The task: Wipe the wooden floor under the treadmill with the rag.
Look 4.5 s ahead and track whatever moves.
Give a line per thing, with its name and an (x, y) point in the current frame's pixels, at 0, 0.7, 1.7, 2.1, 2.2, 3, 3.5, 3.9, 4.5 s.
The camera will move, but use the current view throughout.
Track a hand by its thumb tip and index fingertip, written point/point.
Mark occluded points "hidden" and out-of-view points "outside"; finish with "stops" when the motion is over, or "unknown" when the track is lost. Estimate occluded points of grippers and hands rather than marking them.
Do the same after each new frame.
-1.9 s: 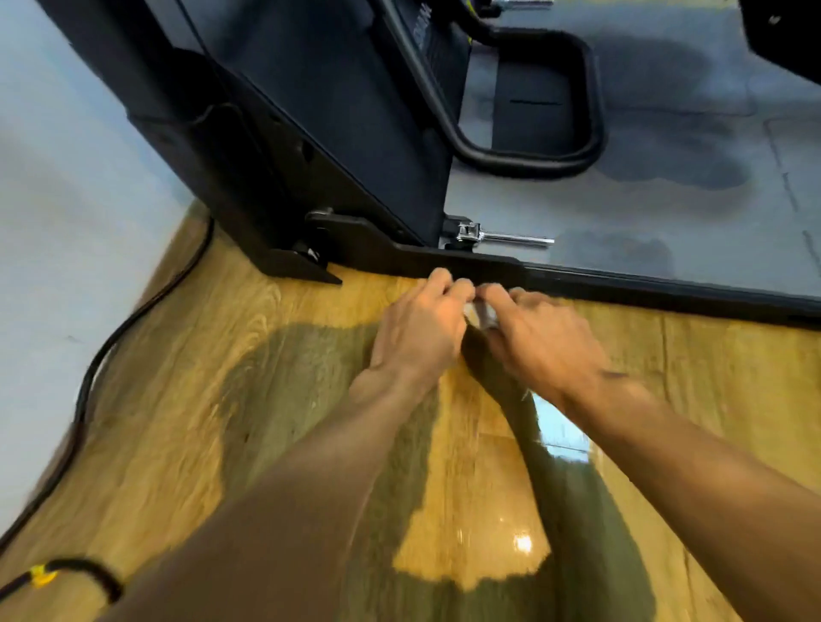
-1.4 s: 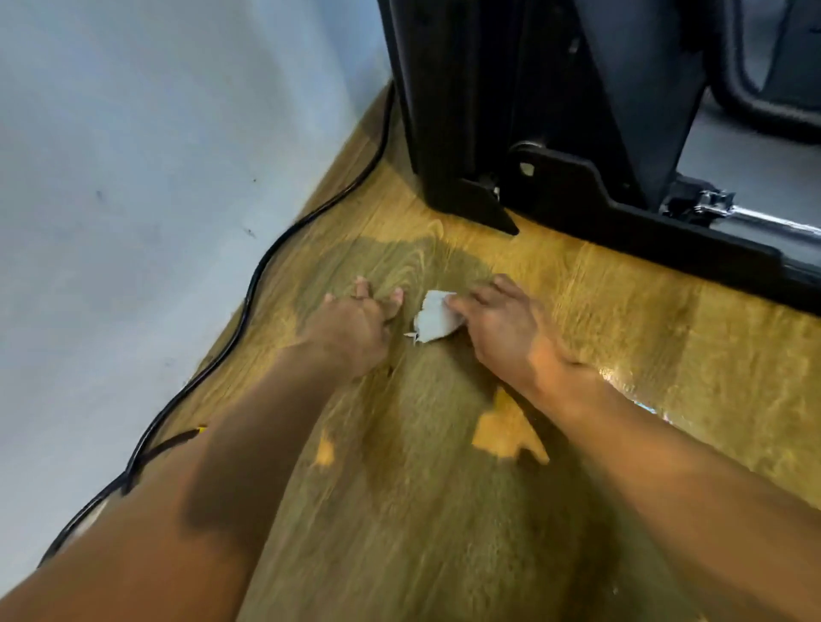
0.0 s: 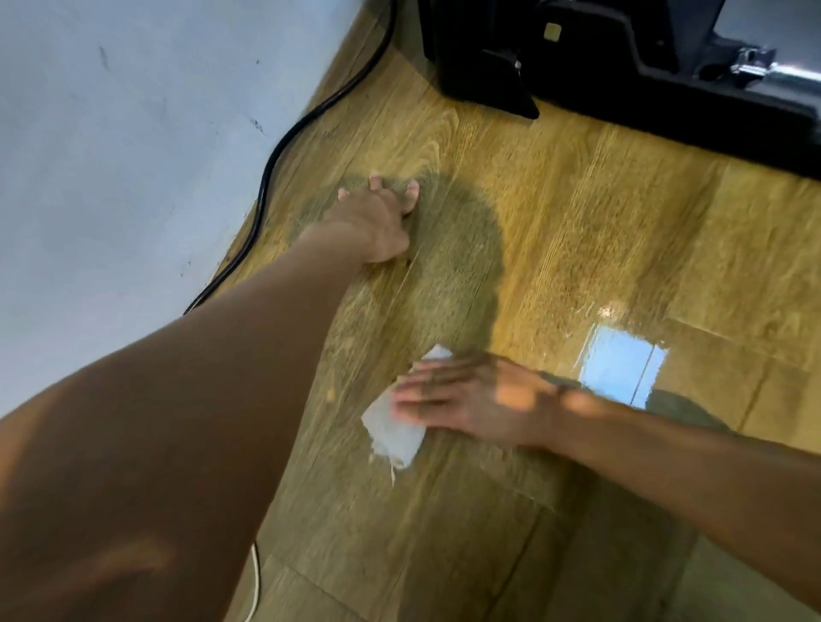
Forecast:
small white rag: (400, 417) (457, 336) (500, 235) (497, 270) (475, 330) (482, 434) (486, 489) (555, 285) (584, 219)
left hand: (384, 235)/(417, 180) (435, 296)/(430, 197) (434, 294)/(432, 196) (432, 293)/(432, 196) (431, 293)/(431, 198) (451, 315)/(450, 242) (459, 340)/(507, 236) (477, 346)/(506, 235) (477, 345)/(509, 233)
right hand: (445, 412)/(401, 403) (490, 367)/(461, 350) (560, 255)/(522, 227) (564, 310)/(506, 282) (555, 345)/(489, 327) (531, 461)/(486, 427) (543, 518)/(503, 495) (611, 325)/(571, 285) (619, 219)/(591, 201)

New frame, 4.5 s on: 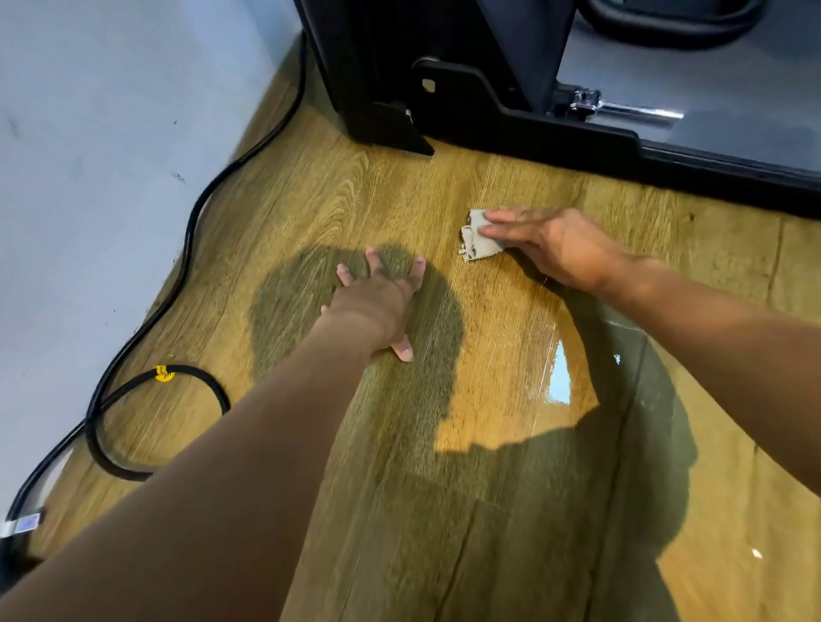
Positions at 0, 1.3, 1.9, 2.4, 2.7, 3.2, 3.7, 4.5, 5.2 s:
small white rag: (482, 235) (485, 282) (455, 434) (466, 517) (516, 358) (534, 278) (539, 222) (585, 249) (526, 421)
left hand: (403, 357)/(420, 253) (403, 355)/(420, 253) (403, 354)/(426, 269) (455, 363)/(438, 280) (451, 378)/(468, 271) (449, 377)/(464, 270) (454, 378)/(464, 270) (453, 376)/(466, 270) (446, 376)/(467, 273)
right hand: (510, 232)/(485, 219) (549, 303)/(499, 270) (494, 461)/(459, 430) (525, 543)/(483, 535) (559, 391)/(538, 344) (579, 327)/(543, 279) (579, 263)/(554, 225) (615, 300)/(590, 254) (603, 426)/(551, 386)

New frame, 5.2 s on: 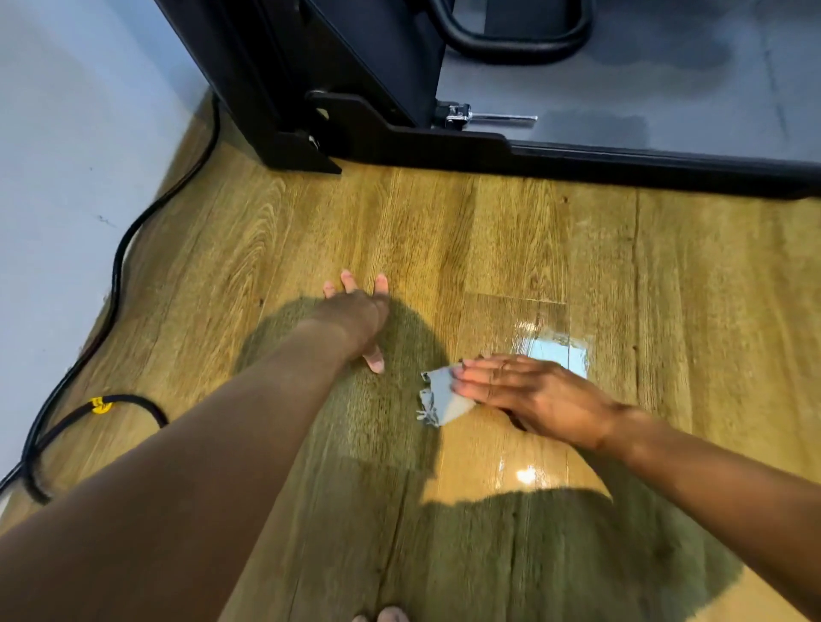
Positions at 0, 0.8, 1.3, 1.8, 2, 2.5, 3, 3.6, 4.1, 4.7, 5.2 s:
small white rag: (445, 392) (458, 510) (467, 468) (473, 332) (525, 199) (524, 240) (488, 374) (507, 509) (536, 426) (557, 227) (579, 206)
left hand: (373, 366)/(381, 271) (393, 379)/(433, 292) (424, 374)/(439, 268) (427, 376)/(439, 270) (428, 373)/(439, 266) (427, 376)/(439, 269) (425, 373)/(440, 268) (450, 376)/(463, 268) (493, 394)/(502, 284) (491, 390)/(493, 281) (489, 392)/(490, 282)
right hand: (513, 387)/(458, 357) (514, 521)/(473, 506) (529, 473)/(479, 468) (538, 323)/(490, 298) (561, 222)/(536, 193) (561, 279)/(541, 244) (554, 423)/(504, 398) (578, 490)/(528, 475) (595, 430)/(550, 407) (601, 250)/(576, 217) (607, 253)/(578, 223)

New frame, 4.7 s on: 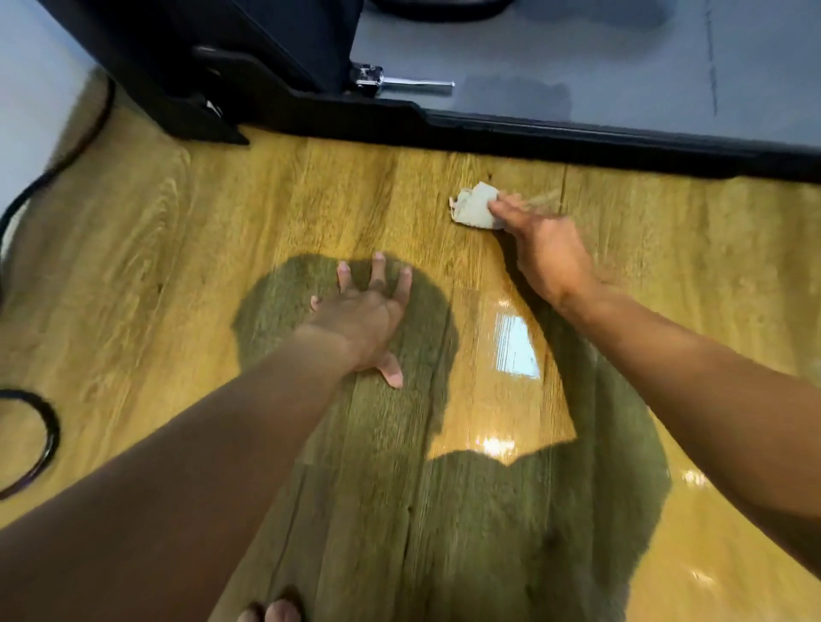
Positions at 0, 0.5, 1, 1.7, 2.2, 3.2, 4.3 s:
small white rag: (477, 207) (498, 184) (463, 331) (498, 362) (520, 385) (561, 206) (559, 401)
left hand: (398, 381)/(406, 266) (397, 383)/(404, 267) (396, 385)/(406, 269) (395, 382)/(406, 266) (483, 388)/(494, 284) (469, 386)/(478, 279) (463, 385)/(479, 277)
right hand: (522, 232)/(496, 196) (527, 235)/(498, 203) (523, 369)/(477, 336) (554, 397)/(519, 357) (575, 421)/(546, 385) (608, 233)/(577, 205) (632, 406)/(584, 381)

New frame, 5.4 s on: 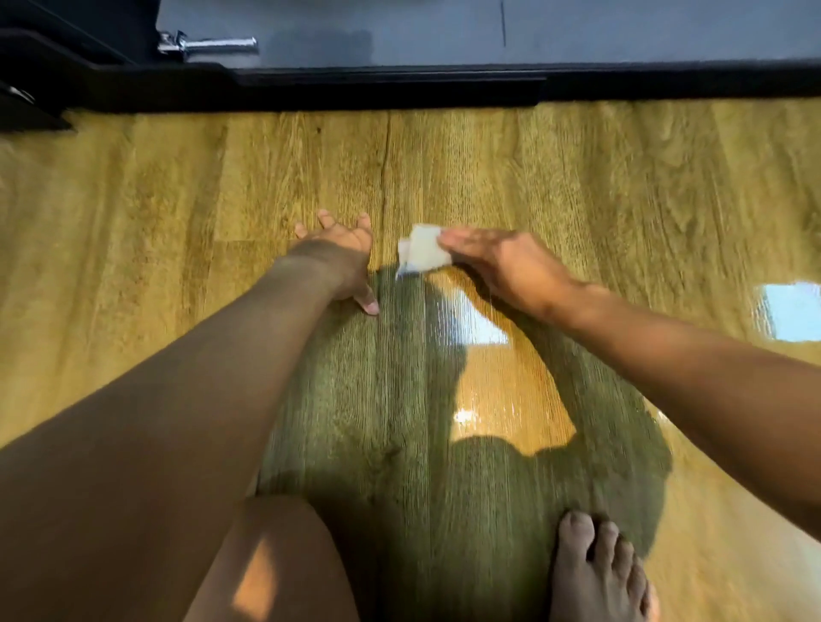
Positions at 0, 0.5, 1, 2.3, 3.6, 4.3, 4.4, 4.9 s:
small white rag: (425, 249) (449, 134) (473, 129) (488, 333) (505, 151) (483, 308) (496, 404) (504, 437)
left hand: (375, 309)/(364, 206) (373, 311)/(364, 214) (373, 308)/(363, 210) (418, 305)/(415, 211) (432, 309)/(429, 193) stops
right hand: (471, 258)/(439, 236) (470, 156)/(461, 145) (506, 171)/(485, 144) (538, 346)/(506, 315) (550, 163)/(522, 139) (543, 346)/(508, 324) (553, 395)/(512, 386) (562, 393)/(518, 383)

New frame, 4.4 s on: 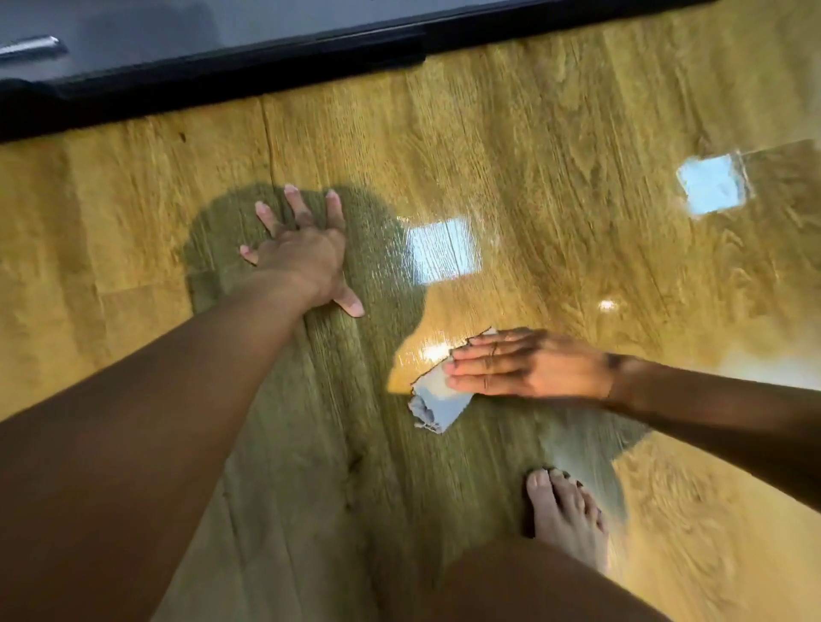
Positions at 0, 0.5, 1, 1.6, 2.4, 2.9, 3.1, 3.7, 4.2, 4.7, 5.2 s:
small white rag: (441, 392) (453, 423) (438, 315) (445, 78) (461, 260) (480, 355) (479, 253) (472, 234) (489, 107) (491, 98) (504, 251)
left hand: (360, 318)/(331, 190) (359, 318)/(334, 192) (362, 315)/(328, 190) (362, 313)/(328, 189) (361, 316)/(333, 188) (401, 265)/(383, 169) (402, 269)/(386, 171) (402, 160)/(385, 152) (425, 196)/(397, 135) (428, 223)/(397, 124) (425, 226)/(398, 125)
right hand: (491, 370)/(452, 372) (499, 368)/(457, 370) (497, 297)/(447, 283) (497, 95)/(469, 67) (520, 255)/(473, 239) (518, 323)/(480, 311) (521, 248)/(492, 235) (517, 260)/(482, 236) (521, 120)/(500, 102) (530, 140)/(502, 117) (551, 267)/(512, 249)

